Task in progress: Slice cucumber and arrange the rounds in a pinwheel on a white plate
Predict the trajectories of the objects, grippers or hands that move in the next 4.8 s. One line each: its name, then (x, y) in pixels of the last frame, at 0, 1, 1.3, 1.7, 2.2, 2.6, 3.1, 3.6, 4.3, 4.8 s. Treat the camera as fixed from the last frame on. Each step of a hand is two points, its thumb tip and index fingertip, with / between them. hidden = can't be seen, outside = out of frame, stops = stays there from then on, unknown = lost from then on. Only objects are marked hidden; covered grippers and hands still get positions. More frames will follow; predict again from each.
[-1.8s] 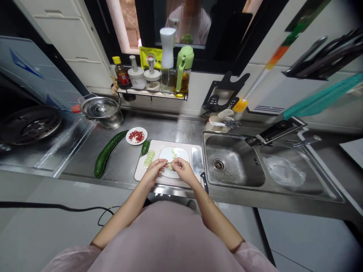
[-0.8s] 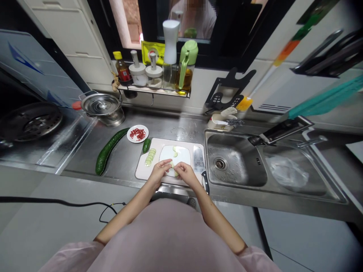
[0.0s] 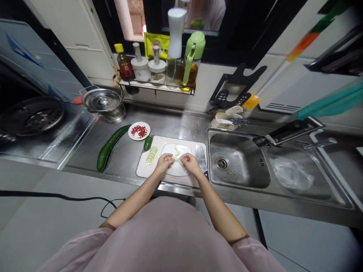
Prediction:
thin cucumber slice: (176, 159) (176, 149) stops
left hand: (176, 159)/(172, 156) (174, 151)/(172, 148) (173, 151)/(172, 148) (172, 151)/(173, 148) (174, 150)/(174, 149) (176, 149)/(175, 149) (176, 149)/(174, 149) (176, 149)/(174, 150) (174, 146)/(172, 147) (169, 162)/(168, 162)
right hand: (181, 158)/(181, 159) (181, 149)/(180, 149) (181, 149)/(180, 148) (180, 149)/(179, 148) (184, 146)/(184, 146) (184, 147)/(184, 147) (184, 148)/(184, 147) (182, 150)/(183, 151) (184, 150)/(185, 151) (195, 158)/(194, 159)

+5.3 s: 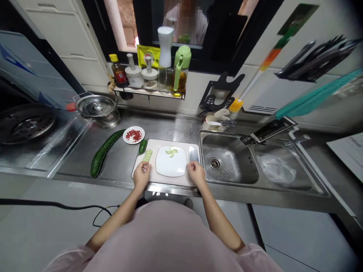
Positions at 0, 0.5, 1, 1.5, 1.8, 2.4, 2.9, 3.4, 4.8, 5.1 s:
thin cucumber slice: (145, 162) (145, 162) (143, 164) (144, 164) (155, 161) (167, 158) (167, 158) (170, 159) (173, 164) (178, 167)
left hand: (150, 166)/(149, 164) (143, 168)/(139, 164) (145, 165)/(141, 164) (145, 165)/(143, 164) (153, 159)/(151, 158) (167, 160)/(165, 158) (166, 155)/(166, 156) (169, 159)/(167, 155) (173, 161)/(171, 156) (178, 164)/(176, 160)
right hand: (189, 164)/(189, 167) (189, 164)/(188, 167) (188, 166)/(187, 169) (187, 165)/(186, 168) (183, 163)/(183, 165) (168, 159)/(168, 160) (171, 157)/(169, 159) (171, 161)/(170, 162) (175, 163)/(175, 165) (180, 166)/(179, 168)

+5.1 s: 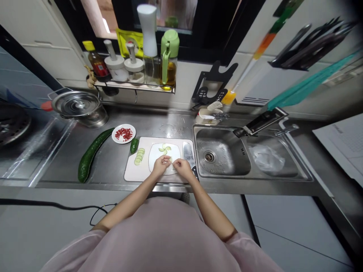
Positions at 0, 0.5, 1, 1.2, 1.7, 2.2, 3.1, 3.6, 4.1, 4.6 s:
left hand: (171, 162)/(170, 158) (170, 158)/(172, 154) (172, 158)/(174, 156) (173, 159)/(174, 157) (173, 157)/(173, 156) (173, 158)/(174, 157) (174, 158)/(175, 158) (174, 158)/(175, 158) (163, 160)/(164, 159) (135, 164)/(131, 161)
right hand: (174, 163)/(173, 166) (176, 160)/(176, 161) (177, 162)/(176, 161) (177, 163)/(175, 162) (176, 162)/(175, 161) (177, 162)/(175, 160) (178, 163)/(176, 161) (182, 162)/(181, 159) stops

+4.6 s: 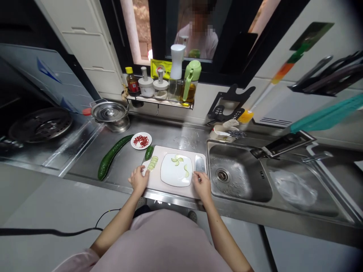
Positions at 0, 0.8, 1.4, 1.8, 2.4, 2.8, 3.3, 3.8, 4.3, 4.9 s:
thin cucumber slice: (151, 168) (149, 168) (150, 168) (166, 165) (174, 169) (175, 167) (175, 165) (177, 164) (177, 165) (182, 168)
left hand: (147, 170)/(145, 167) (150, 170)/(148, 167) (149, 169)/(148, 166) (163, 164)/(161, 162) (173, 168)/(170, 165) (172, 163)/(172, 165) (174, 165)/(172, 161) (175, 165)/(171, 157) (175, 165)/(173, 157) (182, 168)/(178, 161)
right hand: (196, 175)/(193, 173) (195, 176)/(192, 174) (193, 179)/(189, 176) (189, 173)/(186, 170) (176, 166)/(176, 168) (177, 164)/(177, 166) (177, 167)/(176, 167) (178, 167)/(178, 169) (179, 167)/(180, 170) (184, 167)/(186, 170)

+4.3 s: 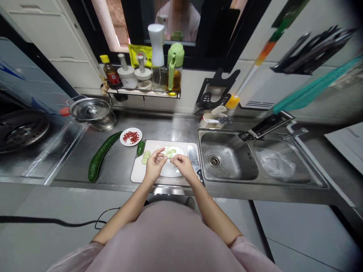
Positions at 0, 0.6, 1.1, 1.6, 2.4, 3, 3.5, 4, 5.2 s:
thin cucumber slice: (168, 156) (174, 159) (179, 160) stops
left hand: (167, 157)/(164, 149) (174, 159)/(170, 153) (177, 161)/(176, 158) (177, 162)/(177, 160) stops
right hand: (171, 159)/(172, 162) (177, 158)/(179, 160) (179, 159)/(182, 160) (181, 161)/(183, 160) (184, 159)/(187, 159) (186, 161)/(187, 162) (186, 161)/(186, 162) (186, 162)/(186, 163) (191, 159)/(190, 161)

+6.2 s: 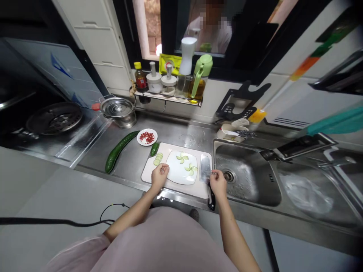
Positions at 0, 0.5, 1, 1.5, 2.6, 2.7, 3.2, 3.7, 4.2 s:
thin cucumber slice: (156, 162) (156, 162) (156, 162) (164, 160) (183, 158) (183, 158) (183, 158) (183, 163) (181, 175)
left hand: (167, 167)/(167, 167) (154, 163)/(152, 161) (156, 164)/(154, 162) (164, 158)/(162, 156) (180, 157)/(180, 153) (181, 157)/(179, 152) (182, 158)/(179, 151) (182, 160)/(180, 154) (181, 170)/(180, 164)
right hand: (212, 175)/(211, 172) (210, 174)/(210, 171) (209, 175)/(208, 172) (199, 168)/(198, 166) (183, 162)/(181, 162) (183, 162)/(182, 162) (183, 163)/(183, 166) (183, 163)/(183, 168) (181, 172)/(182, 176)

